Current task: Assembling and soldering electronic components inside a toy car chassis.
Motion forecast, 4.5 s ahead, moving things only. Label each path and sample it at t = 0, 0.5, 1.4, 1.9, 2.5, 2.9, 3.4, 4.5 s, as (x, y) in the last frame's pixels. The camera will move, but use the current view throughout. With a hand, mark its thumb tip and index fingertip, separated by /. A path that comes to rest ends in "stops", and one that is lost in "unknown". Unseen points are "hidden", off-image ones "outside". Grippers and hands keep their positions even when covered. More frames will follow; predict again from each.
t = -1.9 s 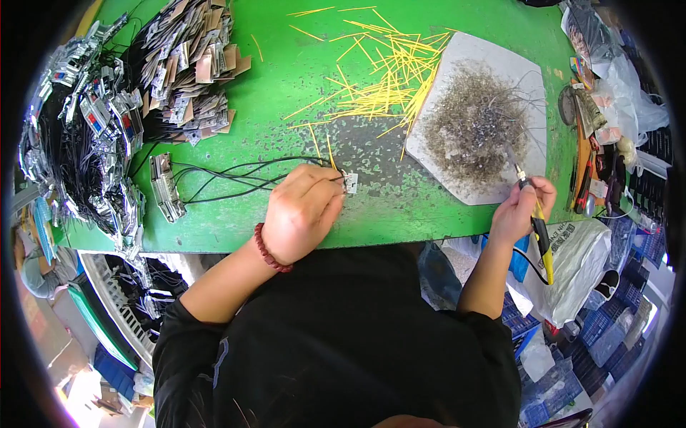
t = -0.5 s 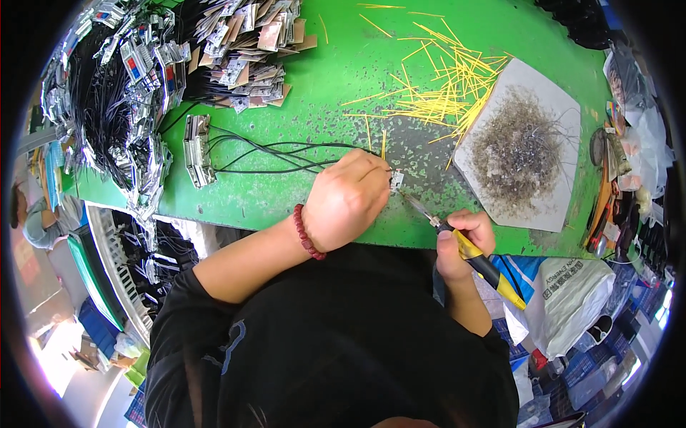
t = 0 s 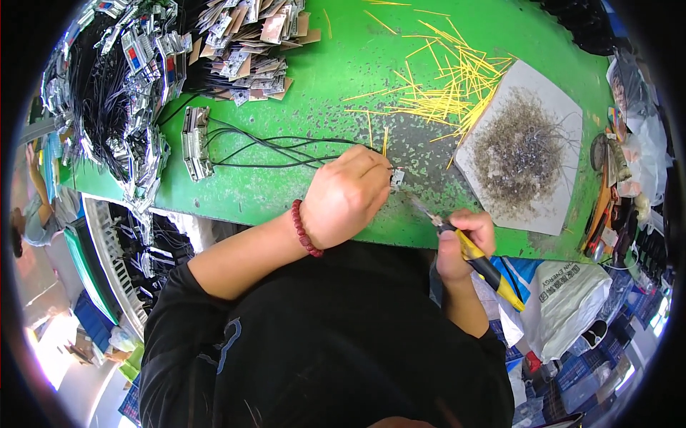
yellow and black soldering iron: (472, 255) (475, 256) (475, 252) (471, 235) (433, 196) (448, 215) (439, 215) (426, 206)
right hand: (438, 230)/(453, 222) (445, 231)/(459, 226) (448, 227)/(461, 222) (452, 217)/(468, 186) (405, 175)/(414, 147) (415, 184)/(433, 166) (409, 184)/(422, 164) (399, 183)/(407, 162)

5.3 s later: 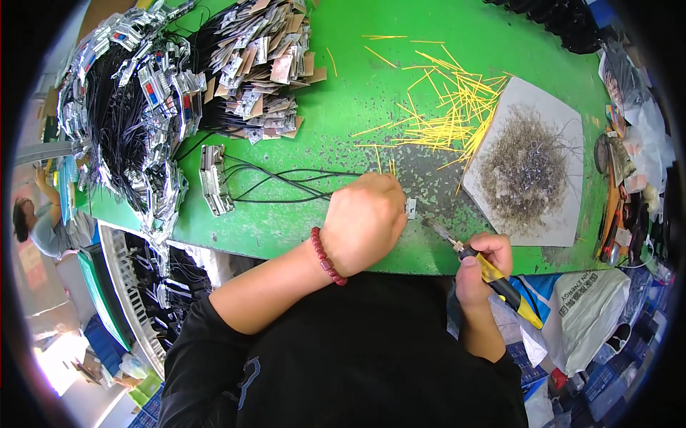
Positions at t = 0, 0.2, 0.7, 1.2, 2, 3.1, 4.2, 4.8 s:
yellow and black soldering iron: (491, 275) (488, 275) (484, 272) (491, 272) (492, 273) (490, 269) (506, 16) (579, 235)
black toy car body shell: hidden hidden hidden hidden hidden hidden outside (469, 83)
black wires attached to chrome light pieces: (275, 184) (276, 183) (278, 183) (275, 182) (279, 184) (275, 182) (244, 183) (244, 183)
left hand: (397, 211)/(392, 210) (397, 210)/(392, 210) (397, 211)/(392, 210) (396, 210)/(391, 211) (396, 209)/(392, 207) (395, 206)/(389, 207) (338, 183)/(337, 171) (390, 31)/(364, 38)
right hand: (463, 256)/(476, 245) (452, 254)/(468, 245) (448, 251)/(464, 243) (458, 253)/(472, 243) (459, 251)/(472, 243) (465, 254)/(480, 244) outside (539, 201)/(563, 201)

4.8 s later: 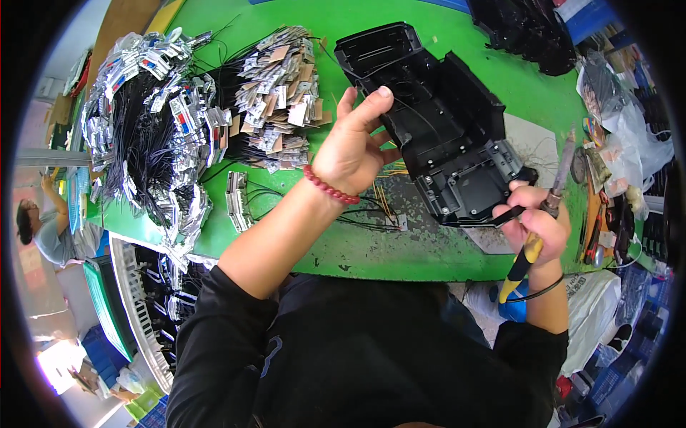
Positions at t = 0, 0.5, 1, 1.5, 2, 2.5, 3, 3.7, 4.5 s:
yellow and black soldering iron: (536, 235) (522, 179) (463, 210) (479, 159) (426, 117) (474, 212) (442, 245) (447, 254) (447, 251)
black toy car body shell: (439, 128) (406, 141) (373, 148) (359, 138) (346, 121) (358, 148) stops
left hand: (382, 91)/(362, 86) (410, 220)/(312, 115) (371, 136)/(361, 117) (368, 192)/(392, 177) (381, 186)/(389, 181) (392, 215)/(397, 206) (395, 227)/(395, 221) (394, 223)/(390, 220) (395, 220)/(390, 219)
right hand: (501, 213)/(520, 210) (478, 146)/(496, 124) (446, 182)/(445, 171) (440, 129)/(445, 115) (402, 89)/(392, 92) (435, 177)/(443, 165) (416, 222)/(426, 212) (422, 228)/(435, 218) (419, 228)/(430, 216)

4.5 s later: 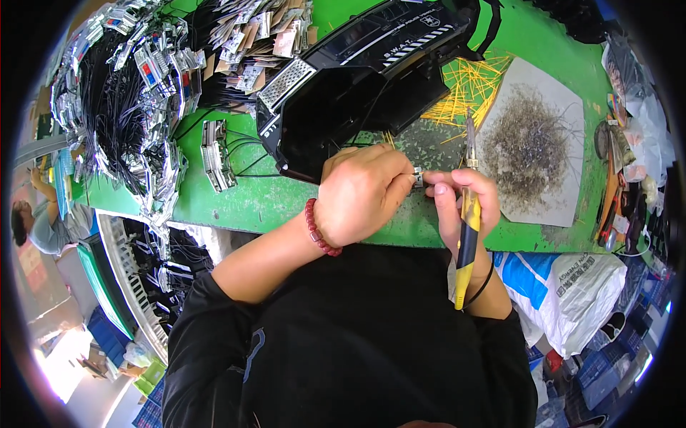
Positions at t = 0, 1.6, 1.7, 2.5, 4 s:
yellow and black soldering iron: (469, 217) (459, 211) (454, 213) (459, 209) (510, 238)
right hand: (437, 185)/(452, 172) (430, 178)/(438, 164) (428, 182)/(434, 167) (437, 184)/(446, 156) (488, 210)/(497, 205)

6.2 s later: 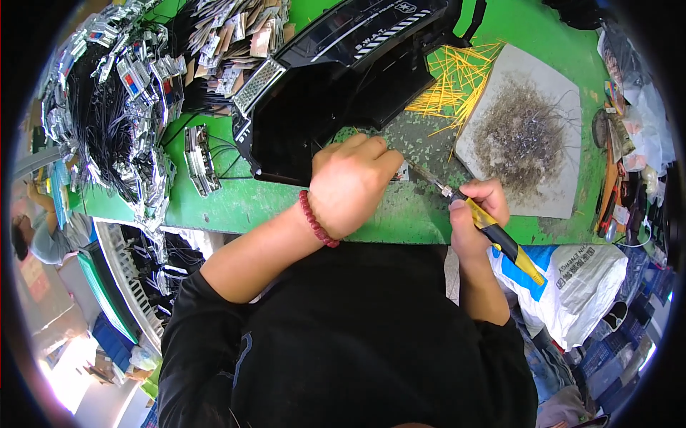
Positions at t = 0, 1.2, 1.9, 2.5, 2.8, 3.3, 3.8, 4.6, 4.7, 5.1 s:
yellow and black soldering iron: (485, 223) (487, 223) (490, 223) (578, 224) (579, 215) (543, 228) (489, 219) (487, 219) (490, 218) (457, 215)
right hand: (450, 200)/(465, 193) (452, 200)/(467, 194) (456, 198)/(467, 192) (570, 183)/(573, 188) (566, 172)/(568, 174) (522, 189)/(527, 185) (453, 195)/(466, 189) (452, 196)/(466, 190) (456, 195)/(470, 189) (430, 177)/(437, 168)

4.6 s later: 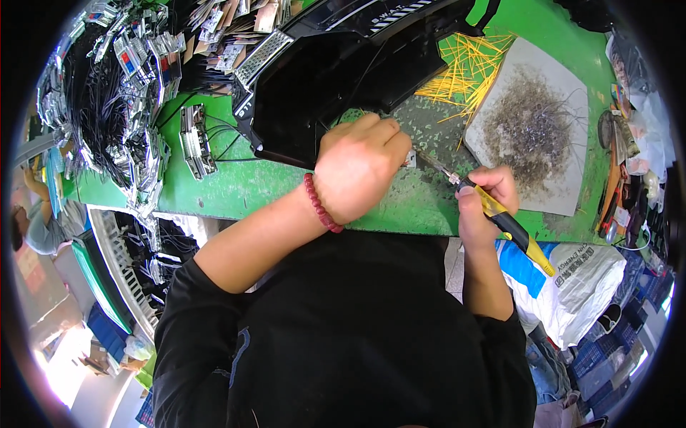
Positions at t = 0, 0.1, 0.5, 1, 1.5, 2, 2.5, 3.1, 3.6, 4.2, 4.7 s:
yellow and black soldering iron: (494, 212) (498, 212) (465, 206) (501, 219) (490, 214) (490, 214) (484, 208) (441, 206) (447, 206) (444, 196) (499, 217)
left hand: (396, 151)/(398, 149) (397, 151)/(398, 151) (390, 155)/(391, 155) (391, 155)/(394, 155) (391, 153)/(396, 153) (391, 153)/(396, 153) (391, 151)/(398, 150) (393, 151)/(388, 155) (397, 157)/(390, 160) (393, 168)/(394, 163) (390, 165)/(396, 160)
right hand: (459, 186)/(474, 181) (464, 186)/(478, 181) (438, 166)/(446, 157) (482, 191)/(474, 158) (453, 186)/(466, 182) (455, 187)/(467, 182) (452, 176)/(471, 158) (419, 182)/(419, 169) (422, 179)/(424, 170) (420, 172)/(418, 159) (480, 200)/(474, 172)

